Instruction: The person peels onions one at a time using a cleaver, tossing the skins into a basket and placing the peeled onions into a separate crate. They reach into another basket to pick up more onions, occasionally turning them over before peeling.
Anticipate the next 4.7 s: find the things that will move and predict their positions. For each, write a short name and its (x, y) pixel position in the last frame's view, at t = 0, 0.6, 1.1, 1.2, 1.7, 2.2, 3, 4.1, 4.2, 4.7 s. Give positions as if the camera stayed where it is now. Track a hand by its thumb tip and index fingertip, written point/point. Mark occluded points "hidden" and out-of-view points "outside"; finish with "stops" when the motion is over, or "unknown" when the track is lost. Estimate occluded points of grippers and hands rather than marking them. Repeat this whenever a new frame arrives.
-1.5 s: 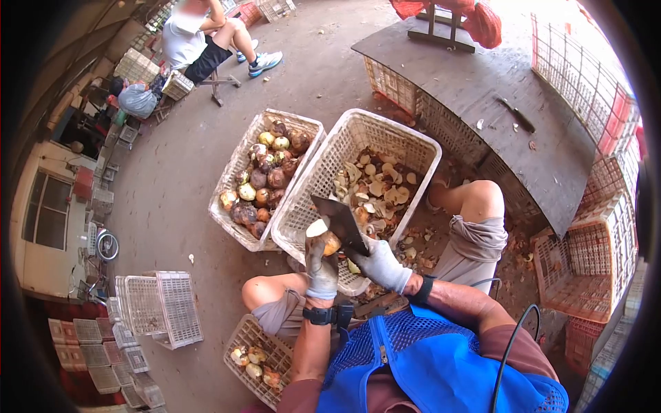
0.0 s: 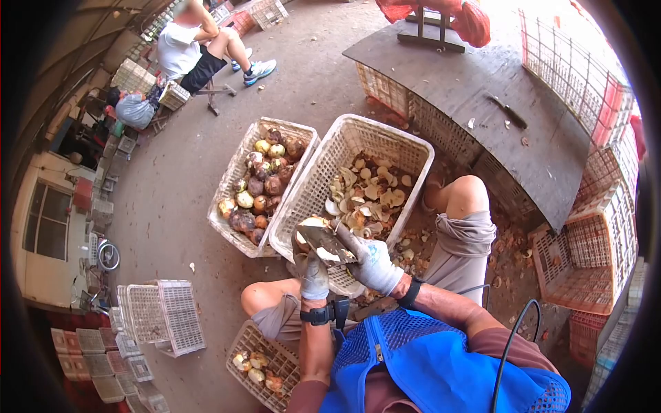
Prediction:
cleaver: (323, 243) (344, 232) (350, 241) (354, 223) (336, 249) (336, 242) (339, 198) (345, 230) (352, 222) (369, 182)
pale yellow-white onion: (313, 232) (323, 235) (325, 241) (324, 245) (328, 241) (331, 237) (325, 239) (333, 236) (340, 236) (321, 249)
left hand: (317, 250)/(305, 226) (310, 247)/(311, 228) (316, 247)/(315, 228) (314, 247)/(313, 230) (327, 241)/(317, 237) (333, 242)/(323, 235) (313, 237)/(324, 230) (334, 244)/(328, 225) (343, 249)/(332, 229) (318, 264)/(311, 236)
right hand: (347, 258)/(339, 224) (349, 255)/(344, 241) (358, 261)/(352, 238) (362, 250)/(358, 227) (351, 262)/(350, 228) (355, 254)/(350, 225) (357, 228)/(357, 197) (354, 239)/(351, 214) (359, 233)/(357, 209) (372, 210)/(370, 198)

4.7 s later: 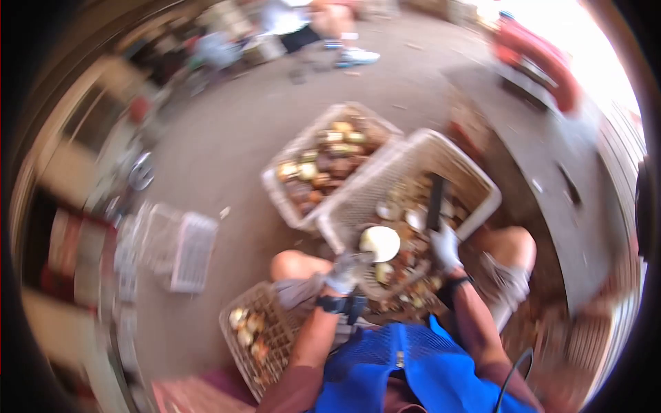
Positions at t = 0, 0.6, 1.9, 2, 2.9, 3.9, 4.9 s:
cleaver: (436, 200) (413, 210) (425, 213) (426, 213) (422, 195) (415, 226) (393, 263)
pale yellow-white onion: (379, 244) outside hidden hidden hidden hidden hidden
orange-brown onion: hidden hidden (366, 156) (367, 156) (375, 183) (382, 223) (384, 231)
left hand: (373, 256)/(373, 228) (157, 404)/(157, 391) (351, 165)/(360, 152) (359, 162)/(372, 153) (370, 198)/(377, 170) (386, 236)/(375, 210) (364, 229)/(389, 235)
right hand: (429, 228)/(431, 216) (410, 232)/(411, 233) (418, 231)/(420, 233) (419, 231)/(420, 234) (412, 219)/(415, 210) (422, 248)/(423, 236) (414, 264)/(418, 242)

